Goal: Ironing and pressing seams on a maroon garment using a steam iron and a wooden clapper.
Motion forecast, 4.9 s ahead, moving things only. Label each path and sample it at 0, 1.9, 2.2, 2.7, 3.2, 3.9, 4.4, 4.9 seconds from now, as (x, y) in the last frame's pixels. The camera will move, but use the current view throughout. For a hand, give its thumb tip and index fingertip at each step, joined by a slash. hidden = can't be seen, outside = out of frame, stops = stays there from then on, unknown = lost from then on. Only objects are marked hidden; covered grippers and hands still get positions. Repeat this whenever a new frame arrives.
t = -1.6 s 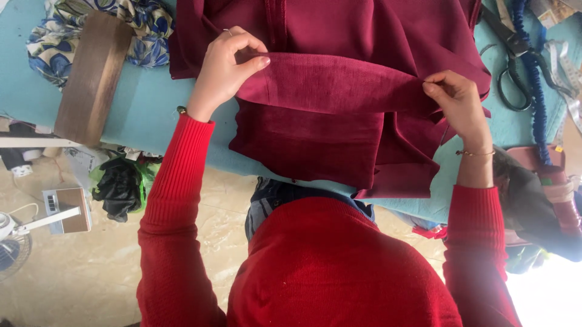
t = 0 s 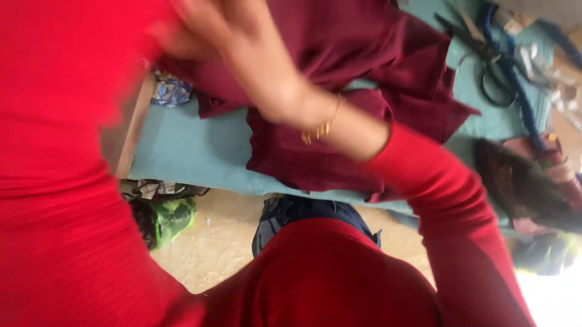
maroon garment: (327, 41) (282, 80) (280, 77) (270, 69) (255, 57) (260, 69) (266, 102) (274, 106)
left hand: (360, 97)/(358, 99) (249, 120)/(246, 133) (277, 140)/(268, 159) unknown
right hand: (185, 4)/outside (356, 26)/(350, 38) (338, 33)/(349, 37) unknown

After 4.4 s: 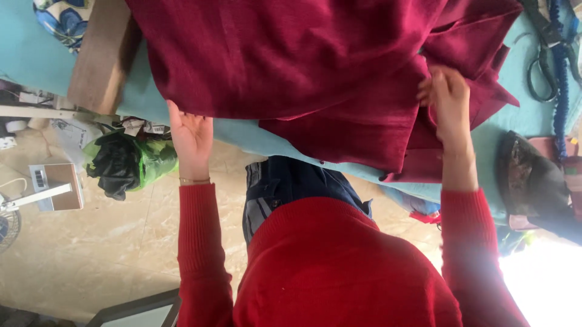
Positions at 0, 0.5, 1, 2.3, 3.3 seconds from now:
maroon garment: (291, 50) (297, 57) (328, 59) (340, 35) (344, 59)
left hand: (170, 98)/(180, 84) (236, 108)/(238, 112) (266, 99)/(252, 113) (254, 10)/(239, 34) (272, 92)/(260, 81)
right hand: (439, 71)/(431, 69) (437, 11)/(451, 3) (487, 76)/(483, 79) (464, 55)/(485, 39) (446, 94)/(456, 87)

